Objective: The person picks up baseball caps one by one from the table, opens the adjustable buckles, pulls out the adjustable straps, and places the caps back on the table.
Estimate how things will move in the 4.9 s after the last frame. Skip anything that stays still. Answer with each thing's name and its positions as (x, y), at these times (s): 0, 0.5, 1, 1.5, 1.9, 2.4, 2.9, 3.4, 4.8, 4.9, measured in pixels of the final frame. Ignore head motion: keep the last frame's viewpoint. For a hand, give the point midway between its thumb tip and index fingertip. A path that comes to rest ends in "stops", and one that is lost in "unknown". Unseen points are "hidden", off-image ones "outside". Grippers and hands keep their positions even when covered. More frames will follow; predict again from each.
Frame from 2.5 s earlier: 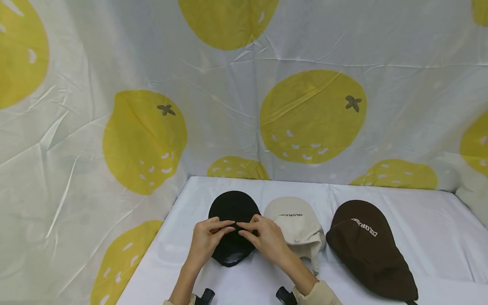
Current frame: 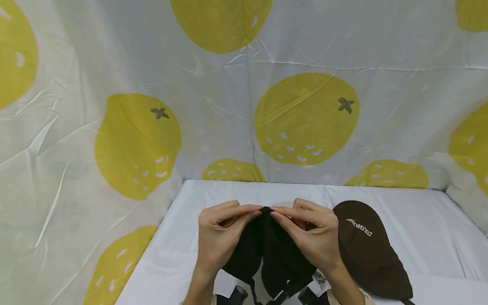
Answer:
black baseball cap: (268, 252) (268, 251) (259, 237) (242, 225) (240, 226) (240, 226) (239, 226) (240, 231) (247, 238) (247, 238)
left hand: (255, 213) (252, 209) (233, 198) (214, 191) (210, 190) (211, 190) (213, 190) (218, 193) (263, 218) (263, 219)
right hand: (269, 215) (268, 215) (278, 231) (277, 253) (273, 249) (272, 255) (273, 250) (278, 231) (273, 220) (272, 220)

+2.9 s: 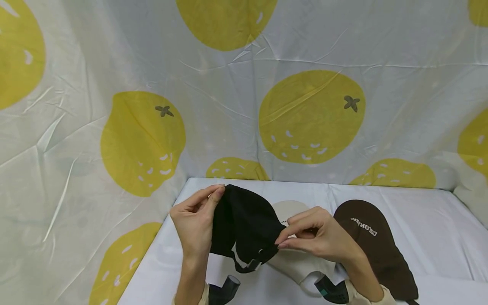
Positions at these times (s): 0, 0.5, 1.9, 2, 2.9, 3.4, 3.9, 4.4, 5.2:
black baseball cap: (243, 225) (244, 229) (251, 236) (251, 236) (250, 233) (248, 228) (251, 223) stops
left hand: (217, 188) (223, 191) (267, 217) (267, 217) (268, 215) (271, 213) stops
right hand: (277, 249) (283, 230) (277, 218) (277, 218) (278, 216) (281, 207) (291, 197) stops

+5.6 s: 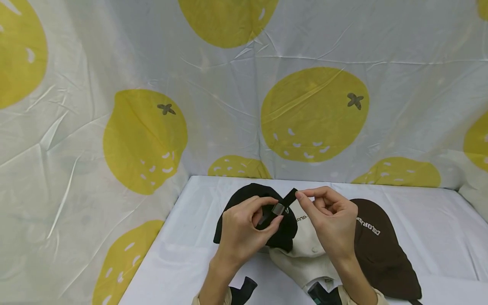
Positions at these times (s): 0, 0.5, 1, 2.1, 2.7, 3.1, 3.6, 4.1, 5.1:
left hand: (273, 210) (270, 209) (274, 207) (272, 211) (267, 205) (258, 201) unknown
right hand: (295, 196) (294, 196) (293, 199) (294, 196) (294, 193) (280, 202) (268, 204) (267, 205) (258, 217)

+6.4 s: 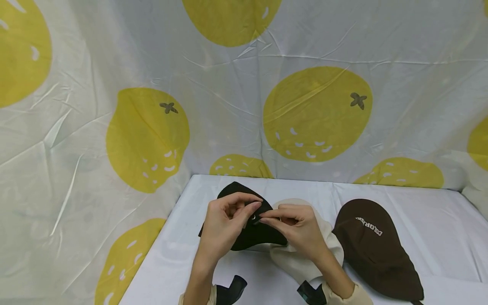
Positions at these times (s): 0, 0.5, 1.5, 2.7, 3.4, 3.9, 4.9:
black baseball cap: (246, 219) (246, 219) (247, 219) (247, 236) (248, 240) stops
left hand: (256, 206) (256, 206) (254, 209) (240, 197) stops

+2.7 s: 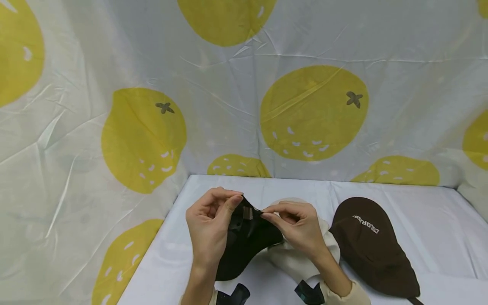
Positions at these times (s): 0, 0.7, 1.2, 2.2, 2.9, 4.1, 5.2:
black baseball cap: (243, 236) (245, 240) (245, 240) (245, 240) (237, 238) (241, 237) (254, 224)
left hand: (236, 197) (236, 197) (235, 197) (233, 196) (210, 191) (219, 188) (252, 210)
right hand: (259, 217) (261, 217) (262, 217) (262, 217) (259, 219) (268, 209) (280, 197)

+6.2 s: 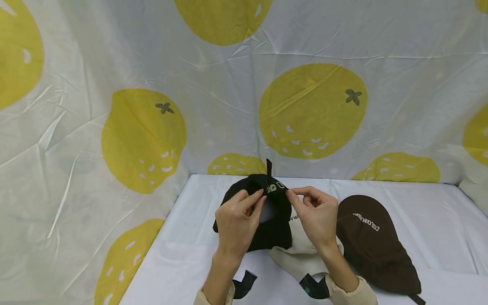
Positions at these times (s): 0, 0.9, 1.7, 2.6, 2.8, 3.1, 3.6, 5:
black baseball cap: (258, 214) (259, 215) (273, 244) (278, 238) (279, 234) (277, 235) (278, 236) (282, 233)
left hand: (259, 195) (248, 188) (253, 197) (263, 196) (262, 196) (262, 197) (266, 199) (245, 200)
right hand: (283, 193) (269, 201) (275, 204) (279, 201) (277, 202) (273, 202) (276, 201) (292, 189)

